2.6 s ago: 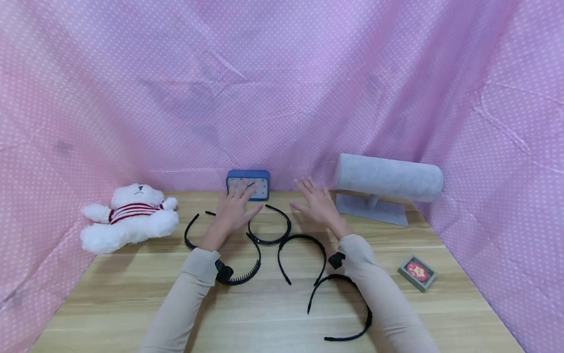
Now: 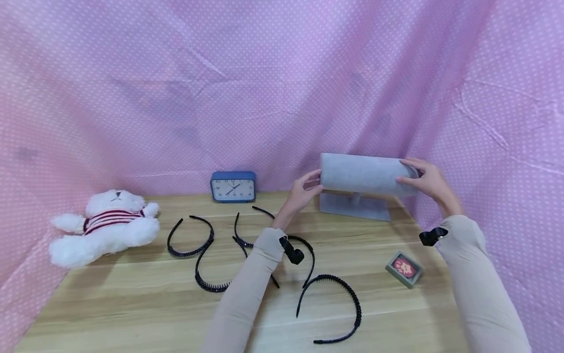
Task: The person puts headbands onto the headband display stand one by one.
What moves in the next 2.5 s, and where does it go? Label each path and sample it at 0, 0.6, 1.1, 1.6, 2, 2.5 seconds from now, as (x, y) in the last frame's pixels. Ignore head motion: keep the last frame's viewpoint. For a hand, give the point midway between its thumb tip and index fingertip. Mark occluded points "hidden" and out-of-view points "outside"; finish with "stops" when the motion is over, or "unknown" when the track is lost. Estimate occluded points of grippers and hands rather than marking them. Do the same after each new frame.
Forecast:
gray velvet headband display stand: hidden (343, 175) (327, 175) stops

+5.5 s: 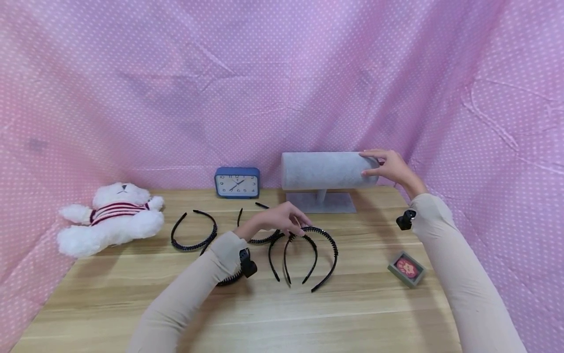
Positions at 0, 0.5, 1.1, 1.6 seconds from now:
black ridged headband: (317, 230) (307, 224) (262, 200) (246, 177)
left hand: (307, 233) (296, 229) (249, 205) (234, 186)

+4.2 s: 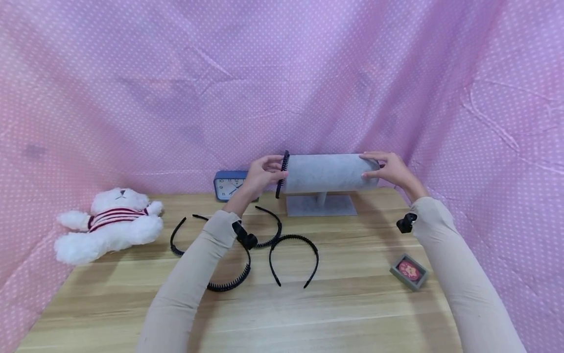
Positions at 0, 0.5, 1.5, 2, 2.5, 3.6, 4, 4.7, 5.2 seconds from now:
black ridged headband: (285, 165) (287, 167) (290, 169) (300, 170) (311, 170) (326, 170) (328, 170) (336, 170) (345, 172)
left hand: (284, 165) (284, 165) (291, 166) (300, 167) (311, 166) (328, 167) (330, 165) (336, 168) (345, 169)

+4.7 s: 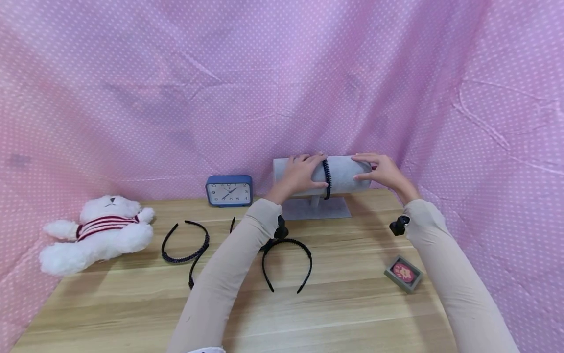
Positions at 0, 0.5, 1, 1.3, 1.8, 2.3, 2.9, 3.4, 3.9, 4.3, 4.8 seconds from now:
black ridged headband: (327, 173) (337, 174) (343, 174) stops
black toothed headband: (288, 240) (288, 240) (288, 240) (288, 240) (288, 240) (288, 240) (288, 240) (286, 240) (287, 236) (285, 233) (280, 231)
left hand: (326, 170) (336, 171) (340, 172) (338, 170) (313, 180) (286, 214) (282, 245) (285, 241) (285, 239) (282, 238) (272, 237)

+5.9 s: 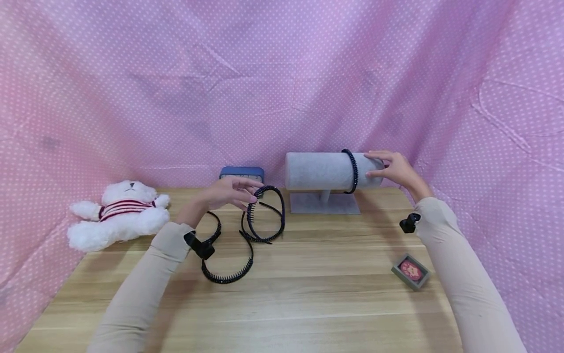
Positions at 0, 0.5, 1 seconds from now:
black toothed headband: (264, 189) (257, 164) (267, 155)
left hand: (257, 193) (251, 170) (264, 158)

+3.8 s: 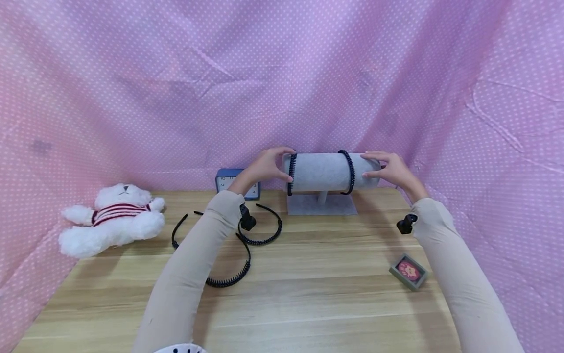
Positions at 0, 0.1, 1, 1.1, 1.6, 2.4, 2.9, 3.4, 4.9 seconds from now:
black toothed headband: (292, 168) (293, 168) (311, 171) (313, 171) (321, 170) (335, 171) (340, 171) stops
left hand: (292, 166) (294, 167) (312, 171) (313, 171) (321, 169) (335, 169) (340, 168) (338, 166) (271, 242)

